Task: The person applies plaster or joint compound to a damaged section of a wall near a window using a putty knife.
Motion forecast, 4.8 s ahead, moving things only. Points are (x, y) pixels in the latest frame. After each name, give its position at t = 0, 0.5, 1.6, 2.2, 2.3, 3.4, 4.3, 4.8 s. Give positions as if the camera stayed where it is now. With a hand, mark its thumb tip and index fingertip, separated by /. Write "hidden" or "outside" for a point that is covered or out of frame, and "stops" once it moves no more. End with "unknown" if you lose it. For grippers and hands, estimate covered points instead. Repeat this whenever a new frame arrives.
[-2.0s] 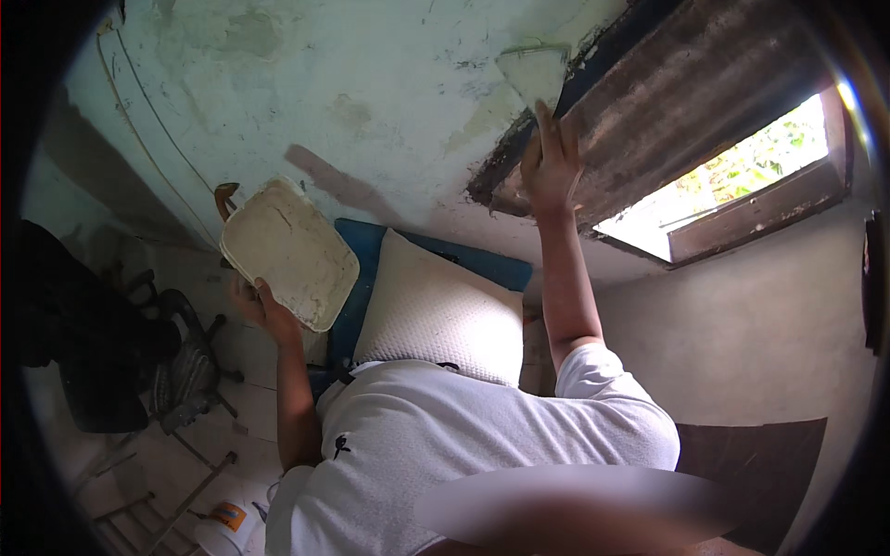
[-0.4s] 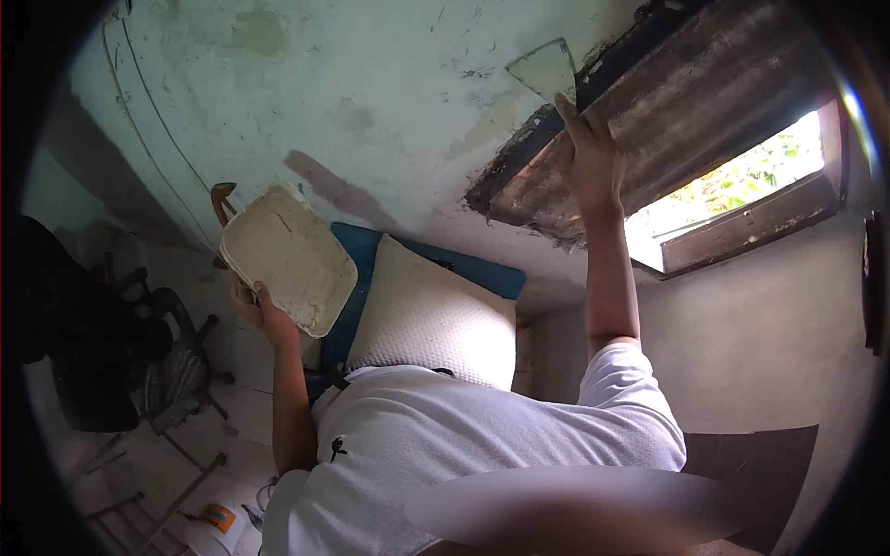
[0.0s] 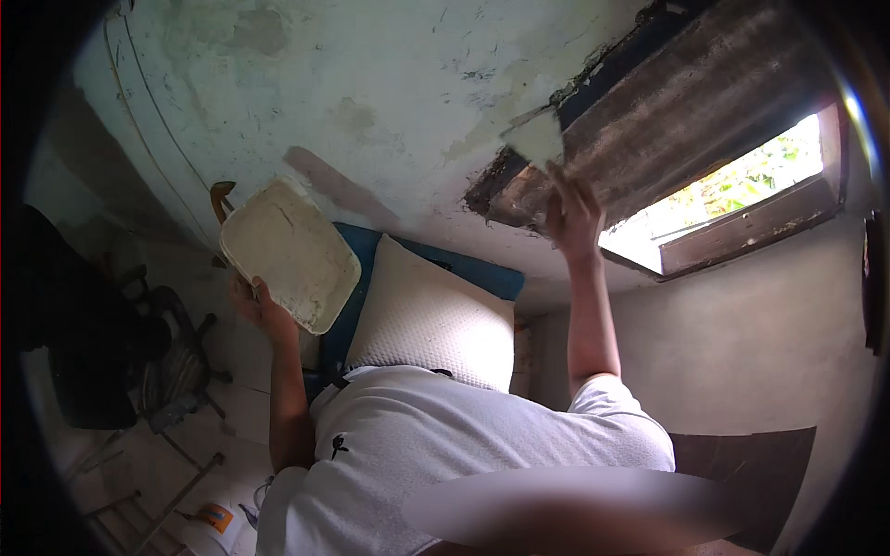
cream plastic plaster tray: (289, 254) (302, 223) (276, 254) (275, 255) (271, 250) (289, 241) stops
putty knife with wooden handle: (541, 147) (368, 261) (384, 246) (338, 293) (339, 284) (464, 216) (502, 120) (510, 146)
left hand: (255, 276)/(239, 267) (254, 239)/(238, 226) (220, 272)/(198, 249) (245, 277)/(213, 261) (238, 282)/(208, 263) (253, 268)/(233, 252) stops
right hand: (561, 189)/(551, 165) (402, 291)/(385, 271) (413, 269)/(401, 255) (372, 297)/(353, 289) (372, 292)/(356, 278) (471, 229)/(466, 202) (518, 157)/(510, 138) (525, 186)/(516, 165)

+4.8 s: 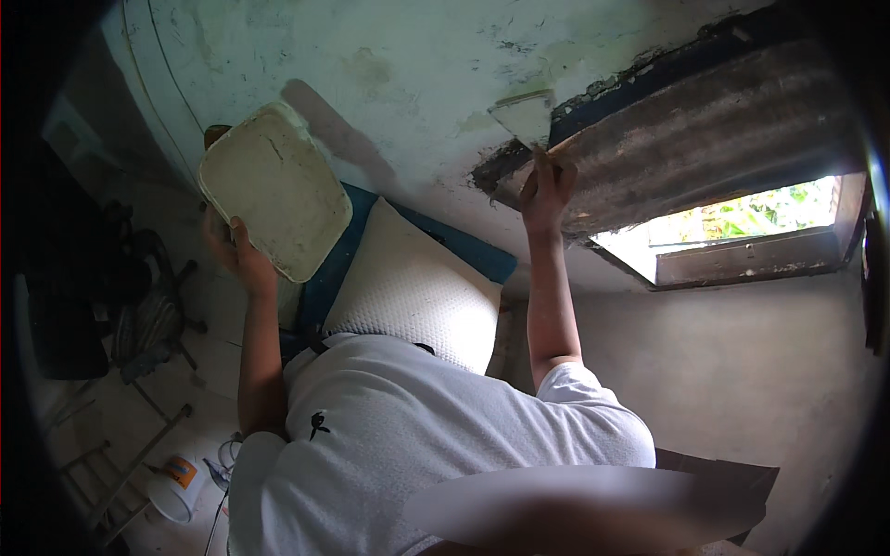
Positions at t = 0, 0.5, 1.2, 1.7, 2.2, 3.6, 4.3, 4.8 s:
cream plastic plaster tray: (275, 190) (273, 193) (278, 196) (281, 195) (284, 182) (275, 205) (264, 207) (255, 205)
putty knife with wooden handle: (531, 126) (563, 93) (557, 88) (571, 131) (357, 238) (334, 251) (320, 265) (311, 264)
left hand: (234, 214)/(217, 198) (235, 217)/(218, 202) (236, 217)/(222, 202) (238, 214)/(224, 199) (230, 201)/(208, 187) (234, 226)/(204, 203) (237, 228)/(206, 217) (213, 244)/(188, 221)
right hand: (539, 171)/(535, 149) (580, 141)/(574, 112) (582, 140)/(573, 111) (594, 175)/(586, 146) (398, 258)/(382, 251) (368, 258)/(361, 241) (352, 276)/(345, 271) (342, 288)/(337, 272)

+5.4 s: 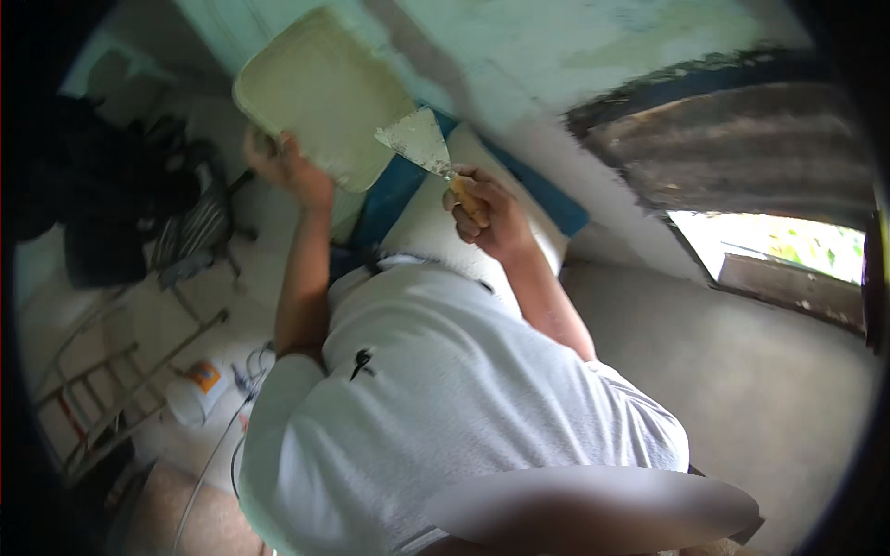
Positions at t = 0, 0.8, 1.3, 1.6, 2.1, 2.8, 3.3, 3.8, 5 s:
cream plastic plaster tray: (327, 100) (339, 99) (339, 101) (342, 101) (341, 103) (344, 102) (377, 100) (321, 115) (334, 190)
putty knife with wooden handle: (430, 154) (633, 60) (618, 75) (649, 51) (666, 76) (656, 85) (432, 174) (436, 192) (459, 211)
left hand: (290, 133)/(258, 124) (292, 126)/(272, 116) (292, 124)/(273, 116) (295, 122)/(277, 115) (294, 126)/(278, 118) (295, 123)/(278, 115) (318, 120)/(300, 106) (264, 149)/(253, 139) (280, 196)/(271, 183)
right hand: (469, 181)/(451, 171) (645, 104)/(641, 86) (627, 119)/(625, 98) (657, 104)/(655, 82) (674, 127)/(673, 103) (664, 133)/(664, 108) (468, 208)/(459, 191) (463, 220)/(454, 209) (460, 235)/(460, 230)

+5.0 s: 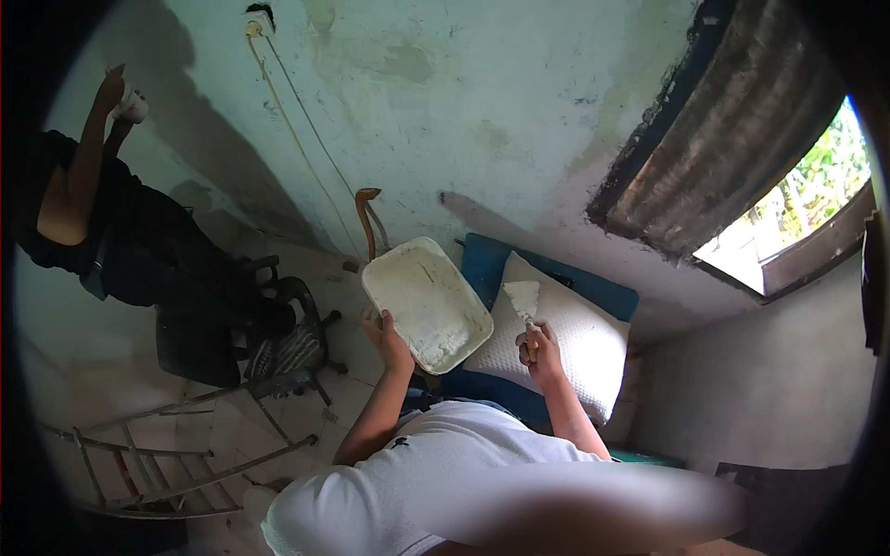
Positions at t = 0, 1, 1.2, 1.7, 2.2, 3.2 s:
cream plastic plaster tray: (427, 304) (441, 287) (476, 304) (474, 343) (473, 368) (375, 448)
putty knife with wooden handle: (526, 309) (504, 360) (501, 411) (471, 438) (423, 439) (281, 383)
left hand: (385, 310)/(374, 302) (411, 252)/(414, 249) (447, 263)/(457, 266) (461, 295)/(478, 307) (479, 326)/(491, 352) (418, 463)/(405, 471)
right hand: (531, 327)/(529, 324) (499, 369)/(501, 366) (487, 419)/(491, 418) (455, 443)/(459, 441) (410, 436)/(412, 438) (283, 369)/(287, 372)

